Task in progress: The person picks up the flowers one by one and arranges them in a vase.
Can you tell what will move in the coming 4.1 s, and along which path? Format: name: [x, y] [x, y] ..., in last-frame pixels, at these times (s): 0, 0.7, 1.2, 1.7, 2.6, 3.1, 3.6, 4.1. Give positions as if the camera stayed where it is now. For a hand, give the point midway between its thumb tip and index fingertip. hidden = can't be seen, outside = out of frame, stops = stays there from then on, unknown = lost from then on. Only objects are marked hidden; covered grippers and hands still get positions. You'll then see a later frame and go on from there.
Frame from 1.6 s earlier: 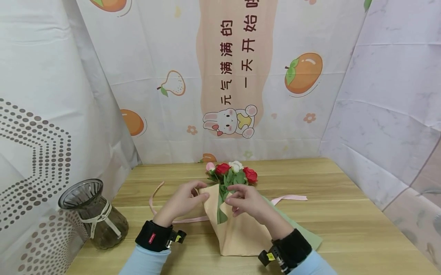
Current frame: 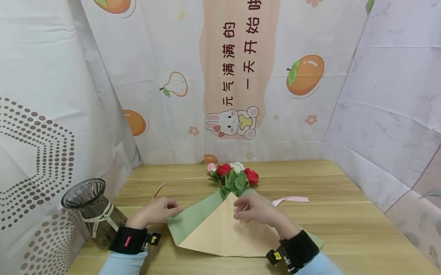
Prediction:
left hand: [183, 213] [179, 220] [183, 208] [185, 191] [209, 191] [216, 199] [218, 206] [218, 213]
right hand: [238, 213] [234, 219] [243, 206] [259, 192] [262, 193] [257, 199] [256, 206] [256, 215]

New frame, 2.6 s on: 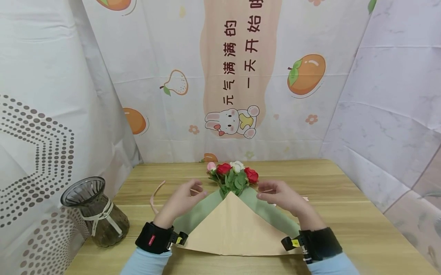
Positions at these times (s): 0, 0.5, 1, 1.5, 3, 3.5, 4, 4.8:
left hand: [209, 190] [216, 198] [218, 205] [218, 212] [218, 213] [215, 215] [212, 217] [210, 225]
right hand: [262, 192] [257, 199] [256, 205] [256, 214] [257, 212] [258, 212] [259, 212] [264, 215]

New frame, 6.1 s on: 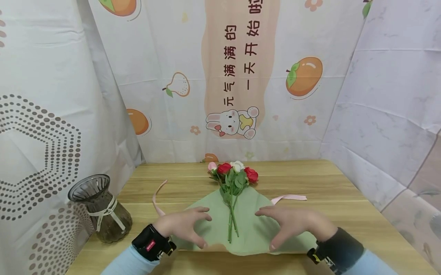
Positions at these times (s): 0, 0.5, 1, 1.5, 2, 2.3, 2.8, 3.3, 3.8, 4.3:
green and tan wrapping paper: [237, 228] [237, 234] [237, 234] [237, 234] [238, 234] [238, 232] [239, 227] [239, 223] [240, 220] [241, 219]
white rose: [236, 184] [236, 184] [236, 184] [236, 184] [236, 184] [236, 184] [233, 177] [235, 174] stops
left hand: [212, 235] [211, 240] [210, 242] [210, 243] [210, 243] [211, 239] [213, 232] [214, 225] [215, 218] [217, 214]
right hand: [267, 232] [267, 241] [267, 243] [267, 244] [267, 244] [268, 240] [267, 232] [266, 224] [265, 217] [265, 213]

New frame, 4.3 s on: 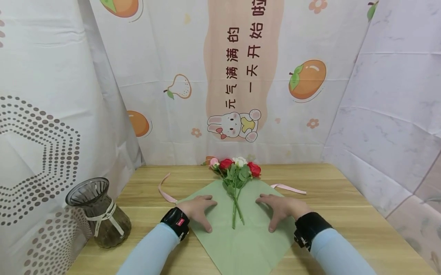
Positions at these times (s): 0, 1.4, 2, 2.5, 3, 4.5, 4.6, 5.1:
left hand: [218, 219] [225, 218] [219, 202] [205, 183] [181, 171] [120, 173] [117, 174] [104, 181]
right hand: [267, 218] [275, 216] [268, 202] [256, 193] [252, 188] [231, 196] [230, 197] [220, 201]

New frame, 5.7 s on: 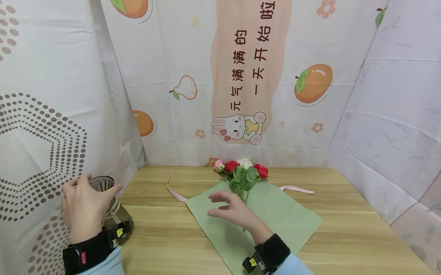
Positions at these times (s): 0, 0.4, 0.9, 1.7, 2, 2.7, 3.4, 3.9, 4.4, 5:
smoky glass vase: [107, 212] [107, 212] [111, 207] [146, 199] [159, 200] [176, 201] stops
left hand: [105, 180] [103, 181] [106, 179] [145, 173] [160, 175] [180, 178] [182, 179] [175, 176] [165, 180] [166, 180]
right hand: [212, 206] [213, 207] [213, 206] [228, 199] [236, 198] [248, 196] [249, 196] [251, 194] stops

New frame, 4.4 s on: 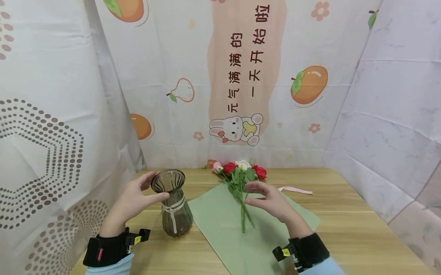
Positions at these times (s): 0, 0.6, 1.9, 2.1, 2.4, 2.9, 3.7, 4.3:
right hand: [250, 195] [253, 193] [258, 175] [258, 171] [255, 169] [252, 169] [247, 184] [245, 190]

